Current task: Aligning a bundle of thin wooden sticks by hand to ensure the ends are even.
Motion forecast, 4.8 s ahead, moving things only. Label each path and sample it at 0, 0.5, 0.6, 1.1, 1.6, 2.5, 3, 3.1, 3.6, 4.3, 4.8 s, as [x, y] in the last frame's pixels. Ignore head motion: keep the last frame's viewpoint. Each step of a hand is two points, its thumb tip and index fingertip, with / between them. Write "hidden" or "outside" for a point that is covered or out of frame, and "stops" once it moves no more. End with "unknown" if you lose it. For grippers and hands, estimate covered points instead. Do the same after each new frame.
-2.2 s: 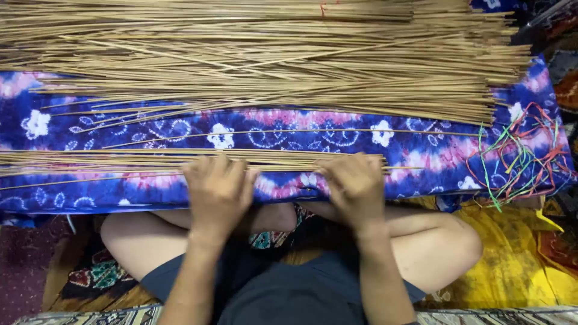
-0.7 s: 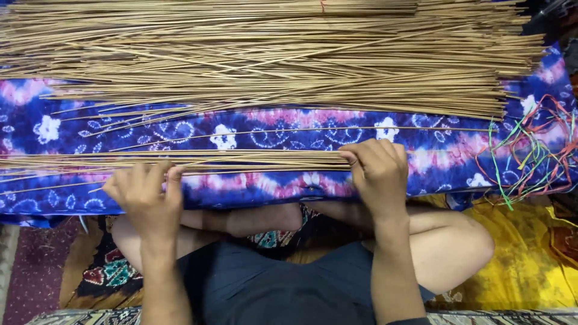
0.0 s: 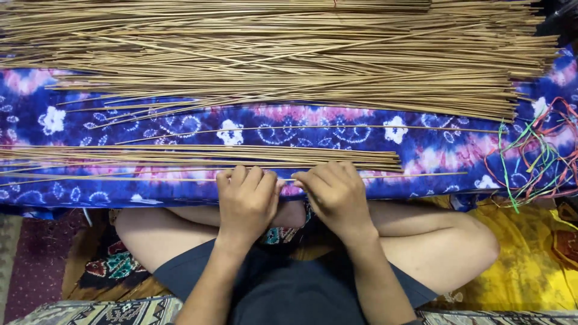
single thin wooden stick: [233, 179] [245, 168] [234, 178] [238, 177] [241, 179] [240, 181] [233, 181] [229, 182] [230, 177] [229, 186] [229, 183]
left hand: [280, 179]/[275, 177] [226, 167]/[221, 167] [265, 177]/[262, 175] [272, 178]/[264, 178] [276, 181]/[267, 181] [279, 181]/[264, 186] [286, 178]/[261, 187] [286, 179]/[268, 183] [244, 171]/[247, 183] [264, 179]/[259, 179] [265, 177]/[259, 178]
right hand: [295, 178]/[297, 178] [335, 162]/[335, 161] [316, 171]/[316, 170] [317, 175]/[316, 174] [316, 176]/[313, 176] [313, 176]/[310, 177] [305, 178]/[302, 178] [302, 178]/[299, 177] [310, 172]/[309, 173] [302, 179]/[303, 178] [301, 176]/[301, 176]

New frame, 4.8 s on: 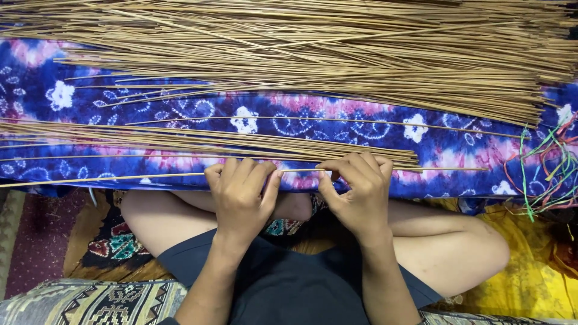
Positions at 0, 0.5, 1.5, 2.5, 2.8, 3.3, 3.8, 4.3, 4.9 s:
single thin wooden stick: [244, 172] [246, 173] [243, 174] [240, 175] [238, 174] [240, 175] [243, 175] [247, 173] [232, 166]
left hand: [281, 168]/[275, 168] [280, 167]/[275, 169] [282, 169]/[277, 171] [277, 172]/[272, 172] [277, 171]/[272, 172] [277, 172]/[271, 173] [289, 171]/[284, 172] [282, 170]/[278, 170] [262, 165]/[257, 163]
right hand: [319, 169]/[318, 169] [322, 169]/[320, 172] [313, 169]/[320, 173] [323, 171]/[317, 173] [321, 171]/[313, 166] [328, 170]/[316, 168] [323, 171]/[322, 164] [333, 173]/[323, 170] [345, 167]/[342, 165]

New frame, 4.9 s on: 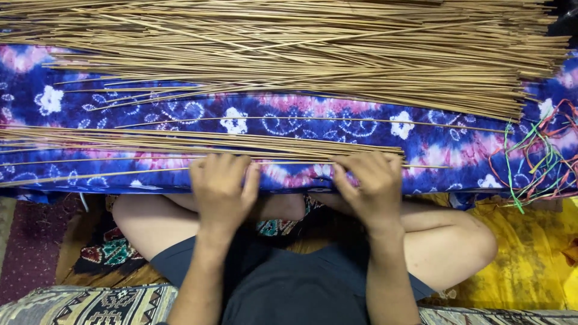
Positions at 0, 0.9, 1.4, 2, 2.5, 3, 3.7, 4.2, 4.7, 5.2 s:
small bundle of thin wooden sticks: [202, 143] [202, 143] [214, 147] [215, 148] [211, 148] [206, 147] [204, 147] [209, 151] [202, 152] [231, 156]
left hand: [256, 164]/[250, 162] [270, 161]/[261, 165] [261, 154]/[255, 138] [265, 158]/[255, 140] [265, 158]/[252, 142] [267, 159]/[245, 150] [267, 163]/[247, 148] [236, 156]/[227, 150] [257, 145]/[244, 154] [263, 161]/[263, 148]
right hand: [338, 165]/[334, 163] [333, 162]/[332, 163] [391, 158]/[398, 135] [401, 172]/[404, 157] [373, 174]/[380, 152] [372, 186]/[380, 177] [379, 177]/[379, 167] [428, 157]/[402, 125] [439, 138]/[399, 117] [443, 142]/[435, 140]

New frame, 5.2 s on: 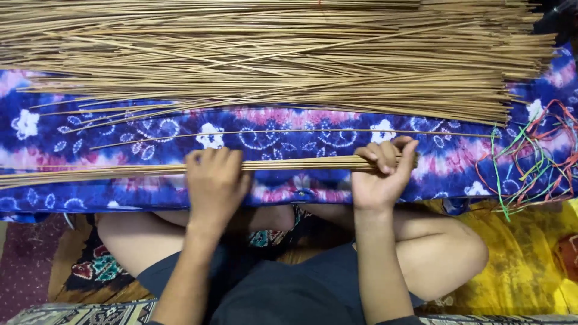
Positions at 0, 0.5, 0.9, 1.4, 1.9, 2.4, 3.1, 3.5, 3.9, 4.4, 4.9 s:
small bundle of thin wooden sticks: [208, 168] [197, 167] [194, 166] [194, 166] [198, 172] [197, 174] [194, 169] [189, 170] [190, 163] stops
left hand: [242, 171]/[240, 159] [186, 157]/[172, 165] [196, 154]/[185, 163] [234, 153]/[226, 166] [251, 157]/[239, 170] [242, 155]/[230, 174] [232, 153]/[225, 172] [241, 147]/[233, 168] [254, 165]/[236, 159] [236, 168]/[221, 160] [235, 167]/[226, 153]
right hand: [420, 144]/[412, 143] [459, 144]/[437, 120] [444, 139]/[404, 114] [397, 140]/[348, 133] [427, 144]/[417, 143] [442, 142]/[408, 114] [422, 149]/[365, 131] [342, 168]/[338, 146] [331, 165]/[335, 157] [342, 169]/[341, 156] [342, 168]/[338, 150]

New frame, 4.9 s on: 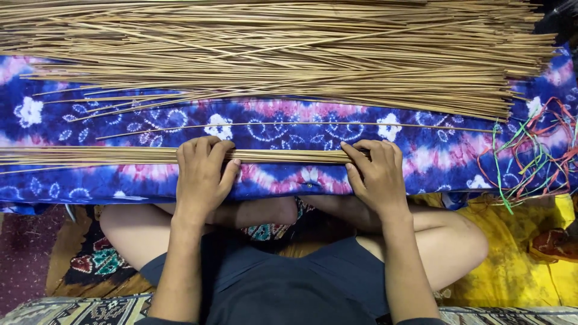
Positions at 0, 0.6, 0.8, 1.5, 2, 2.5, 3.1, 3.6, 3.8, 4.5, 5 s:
single thin wooden stick: [296, 123] [296, 127] [296, 129] [229, 154] [220, 180] [246, 178] [277, 168] [214, 180] [200, 170] [281, 185] [216, 179]
left hand: [239, 161]/[231, 147] [231, 133]/[223, 128] [230, 133]/[220, 129] [217, 158]/[209, 162] [261, 171]/[253, 175] [273, 175]/[261, 179] [241, 167]/[234, 177] [268, 176]/[254, 181] [229, 160]/[214, 167] [277, 185]/[254, 194] [262, 174]/[244, 180]
right hand: [346, 163]/[342, 146] [344, 146]/[337, 133] [345, 144]/[340, 128] [313, 149]/[314, 147] [297, 171]/[301, 170] [293, 176]/[292, 177] [310, 167]/[308, 167] [307, 173]/[304, 171] [346, 162]/[340, 160] [296, 181]/[290, 183] [296, 171]/[294, 171]

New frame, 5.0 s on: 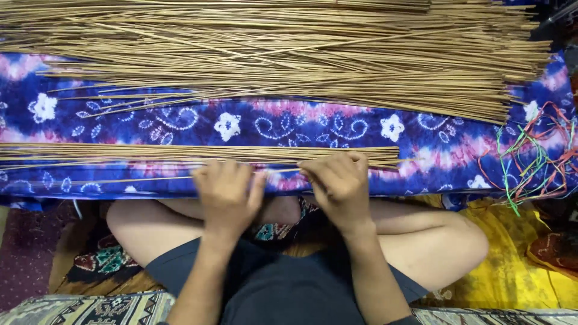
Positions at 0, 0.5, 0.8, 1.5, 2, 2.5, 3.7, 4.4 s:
left hand: [268, 172]/[250, 178] [216, 151]/[209, 150] [234, 153]/[228, 144] [245, 160]/[229, 145] [248, 158]/[228, 146] [248, 157]/[228, 146] [250, 155]/[224, 148] [239, 144]/[227, 157]
right hand: [302, 168]/[300, 168] [373, 148]/[370, 147] [369, 152]/[363, 147] [382, 170]/[383, 135] [366, 158]/[362, 148] [366, 156]/[361, 150] [369, 171]/[372, 160] [377, 158]/[370, 151]

